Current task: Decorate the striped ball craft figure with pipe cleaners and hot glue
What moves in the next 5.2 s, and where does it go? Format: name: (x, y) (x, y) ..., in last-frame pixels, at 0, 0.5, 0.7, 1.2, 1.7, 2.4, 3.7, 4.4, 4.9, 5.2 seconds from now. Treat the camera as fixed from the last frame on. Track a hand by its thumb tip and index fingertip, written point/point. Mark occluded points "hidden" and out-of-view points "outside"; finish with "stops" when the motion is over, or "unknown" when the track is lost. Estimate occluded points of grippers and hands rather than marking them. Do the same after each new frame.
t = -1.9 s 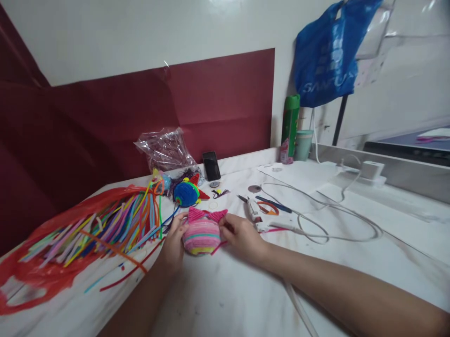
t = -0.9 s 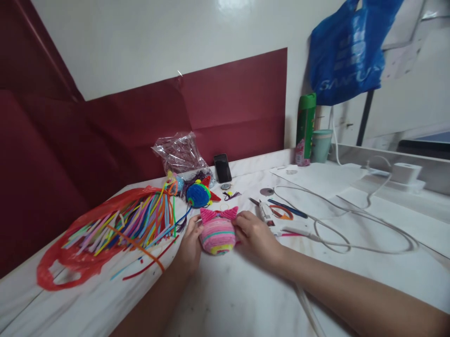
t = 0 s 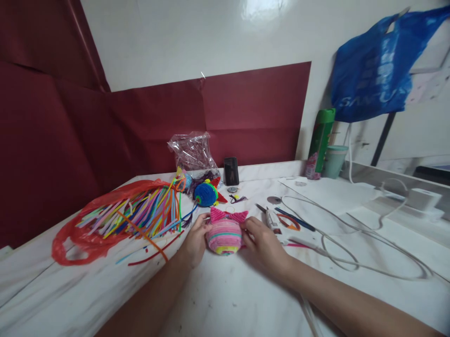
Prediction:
left hand: (214, 225)/(213, 215) (216, 224)/(214, 213) (213, 225)/(214, 216) (216, 226)/(218, 216) (219, 228)/(218, 214) (218, 221)/(216, 216) (220, 223)/(215, 215) (223, 225)/(222, 222) (226, 226)/(218, 214) (230, 229)/(218, 213)
right hand: (245, 232)/(241, 236) (240, 236)/(231, 232) (241, 235)/(237, 234) (238, 235)/(242, 240) (241, 237)/(243, 238) (241, 236)/(245, 238) (239, 235)/(244, 238) (240, 239)/(242, 245) stops

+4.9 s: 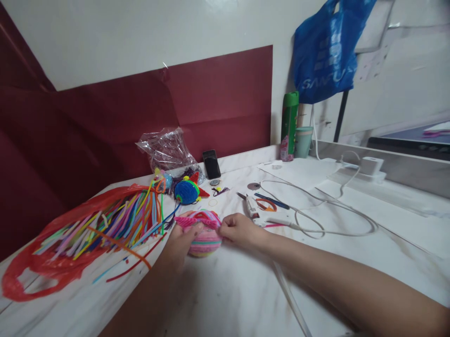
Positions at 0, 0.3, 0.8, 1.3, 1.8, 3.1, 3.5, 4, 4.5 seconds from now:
pink striped ball craft figure: (202, 235) (205, 235) (200, 233) (205, 236) (207, 239) (205, 231) (203, 230) (205, 231) (206, 226)
light pink pipe cleaner piece: hidden hidden (231, 224) (228, 221) (231, 233) (225, 237) (227, 223) hidden hidden
left hand: (203, 223)/(196, 212) (207, 225)/(196, 210) (194, 218)/(194, 219) (196, 219)/(205, 224) (200, 221)/(206, 227) unknown
right hand: (221, 234)/(227, 238) (222, 231)/(224, 237) (225, 202)/(224, 216) (221, 223)/(217, 225) (219, 227)/(213, 232) (216, 238)/(216, 228) (219, 224)/(220, 227) (221, 226)/(223, 226) (222, 216)/(227, 217)

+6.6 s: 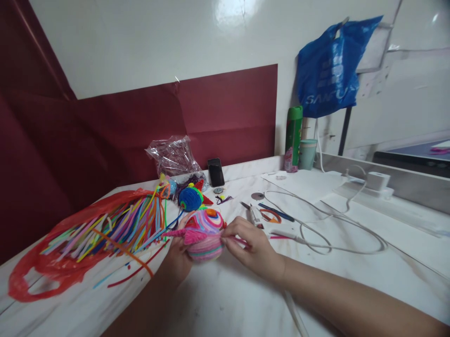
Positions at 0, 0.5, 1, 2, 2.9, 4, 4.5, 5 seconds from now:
pink striped ball craft figure: (203, 237) (200, 230) (195, 227) (195, 227) (196, 228) (200, 228) (204, 233) (201, 229)
orange-handled scissors: (265, 213) (265, 213) (265, 213) (255, 213) (243, 226) (236, 251) (239, 247) (260, 212)
light pink pipe cleaner piece: (236, 240) (223, 231) (217, 220) (215, 212) hidden hidden (236, 221) (218, 242)
right hand: (226, 238)/(221, 242) (225, 235)/(220, 222) (274, 226)/(271, 222) (255, 217)/(259, 218) (249, 229)/(241, 220) (231, 254)/(229, 249) (231, 248)/(236, 254) (262, 214)/(263, 214)

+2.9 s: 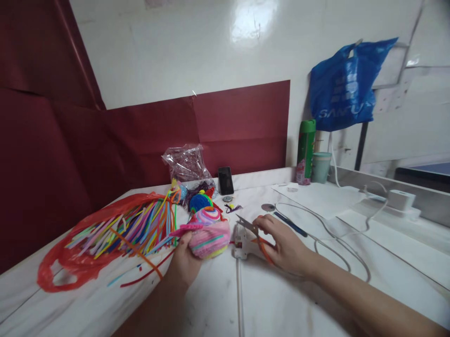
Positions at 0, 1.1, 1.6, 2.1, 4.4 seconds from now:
pink striped ball craft figure: (209, 234) (214, 234) (216, 240) (213, 236) (203, 233)
orange-handled scissors: (257, 236) (252, 259) (255, 255) (272, 223) (284, 228)
white hot glue gun: (243, 243) (243, 243) (243, 243) (243, 243) (252, 256)
light pink pipe cleaner piece: hidden hidden (249, 230) (229, 251) (229, 251)
left hand: (193, 230)/(198, 219) (210, 242)/(195, 219) (209, 239)/(205, 221) (197, 227)/(203, 217) (191, 233)/(193, 222)
right hand: (262, 240)/(253, 230) (244, 264)/(242, 259) (243, 258)/(249, 265) (274, 225)/(274, 226) (256, 266)/(260, 268)

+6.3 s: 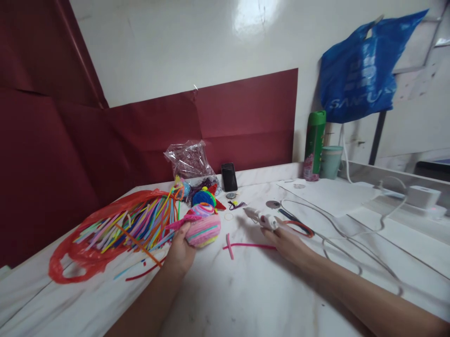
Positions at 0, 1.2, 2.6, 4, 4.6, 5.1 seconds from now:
pink striped ball craft figure: (202, 227) (211, 231) (221, 240) (219, 240) (217, 237) (221, 236)
left hand: (191, 221)/(194, 217) (206, 236)/(202, 213) (212, 230)/(215, 230) (217, 238)/(215, 229) (209, 230)/(212, 228) (214, 232)/(212, 223)
right hand: (265, 229)/(265, 233) (225, 237)/(227, 219) (232, 234)/(234, 231) (231, 236)/(230, 226) (245, 220)/(245, 229) (227, 250)/(230, 217)

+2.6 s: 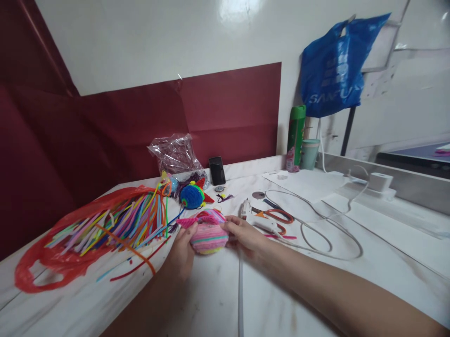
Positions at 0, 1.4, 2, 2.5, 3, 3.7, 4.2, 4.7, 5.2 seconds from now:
pink striped ball craft figure: (208, 232) (206, 233) (204, 230) (208, 229) (209, 225) (208, 230) (207, 230) (202, 230) (186, 219)
left hand: (199, 224)/(202, 223) (203, 231)/(201, 222) (196, 224)/(199, 222) (201, 225)/(199, 217) (196, 227)/(190, 212) (196, 228)/(192, 219) (196, 227)/(192, 217) (197, 224)/(194, 214) (180, 215)/(176, 208)
right hand: (218, 226)/(220, 223) (217, 228)/(216, 218) (231, 211)/(231, 221) (213, 241)/(216, 210) (218, 234)/(215, 208) (216, 239)/(215, 213) (214, 241)/(216, 212) (223, 220)/(224, 212) (227, 215)/(226, 215)

